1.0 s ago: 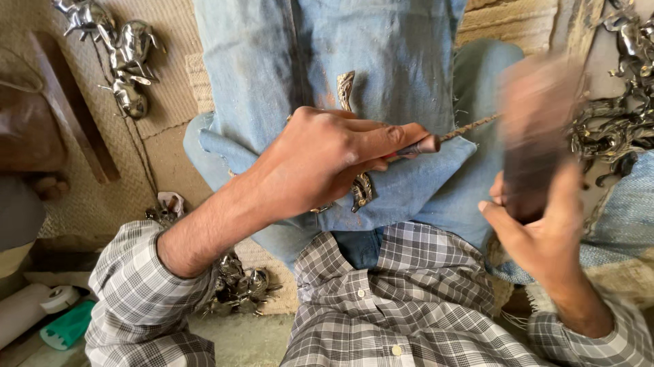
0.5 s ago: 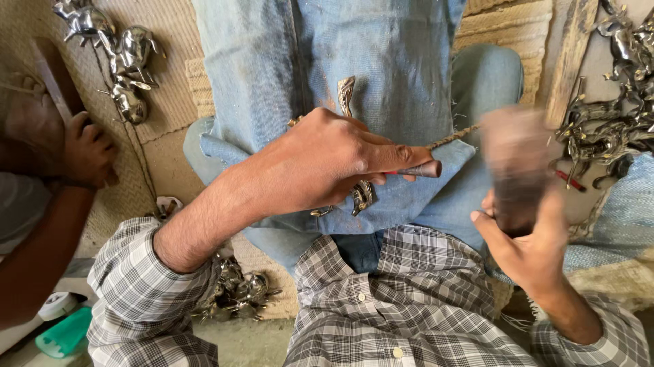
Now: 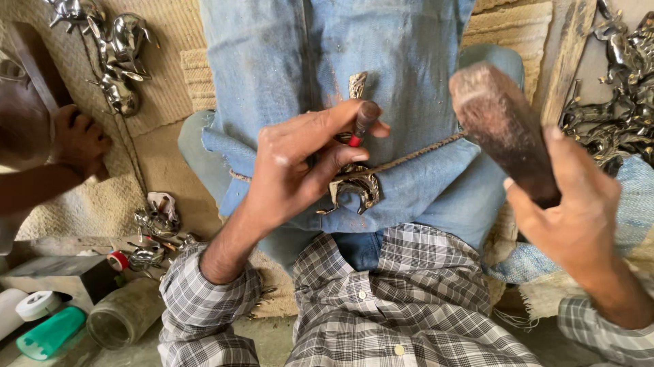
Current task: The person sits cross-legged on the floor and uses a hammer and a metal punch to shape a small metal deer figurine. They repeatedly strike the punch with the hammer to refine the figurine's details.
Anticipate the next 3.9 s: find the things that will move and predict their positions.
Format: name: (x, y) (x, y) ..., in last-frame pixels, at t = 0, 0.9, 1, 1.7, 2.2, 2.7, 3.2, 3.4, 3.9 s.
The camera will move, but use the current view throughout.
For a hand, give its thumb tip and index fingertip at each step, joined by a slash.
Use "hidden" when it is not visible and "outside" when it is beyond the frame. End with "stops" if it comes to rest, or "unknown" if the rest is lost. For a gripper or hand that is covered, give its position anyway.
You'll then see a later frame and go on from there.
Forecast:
dark wooden block mallet: (506, 135) (445, 101) (446, 97) (589, 181) (598, 210) (604, 229) (568, 111) (532, 81) (567, 42)
metal punch with red band: (357, 137) (332, 150) (331, 148) (366, 104) (407, 140) (402, 145) (382, 117) (368, 111) (341, 117)
left hand: (363, 150)/(369, 106) (343, 146)/(327, 121) (340, 146)/(325, 124) (373, 121)/(374, 53) (399, 153)/(454, 123) (393, 152)/(449, 129) (386, 130)/(409, 80) (372, 118)/(377, 72) (352, 121)/(339, 83)
right hand: (513, 182)/(552, 138) (566, 106)/(486, 55) (569, 106)/(475, 71) (485, 189)/(543, 175) (518, 220)/(626, 223) (541, 214)/(638, 210) (549, 168)/(579, 131) (572, 148)/(587, 136) (613, 107)/(632, 97)

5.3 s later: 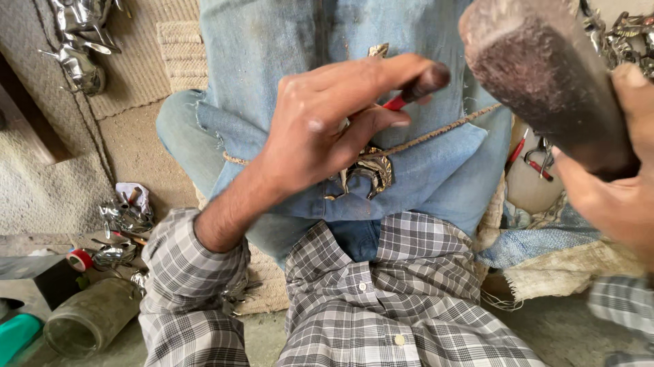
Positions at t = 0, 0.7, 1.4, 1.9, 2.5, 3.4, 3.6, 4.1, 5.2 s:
dark wooden block mallet: (552, 87) (604, 126) (597, 184) (598, 212) (618, 159) (599, 98) (643, 138) (563, 114) (559, 194)
metal punch with red band: (398, 102) (419, 123) (423, 145) (419, 156) (417, 136) (396, 110) (399, 110) (410, 121) (381, 158)
left hand: (396, 111)/(419, 66) (415, 137)/(457, 99) (398, 138)/(465, 125) (402, 152)/(464, 143) (365, 138)/(424, 116) (400, 129)/(420, 71) (398, 130)/(426, 75) (399, 140)/(437, 90) (391, 178)/(414, 131)
right hand: (559, 145)/(606, 98) (548, 171)/(588, 146) (525, 182)/(581, 167) (524, 183)/(597, 181) (556, 168)/(580, 167) (571, 151)/(589, 136) (595, 157)/(608, 164) (547, 175)/(579, 142) (505, 214)/(588, 198)

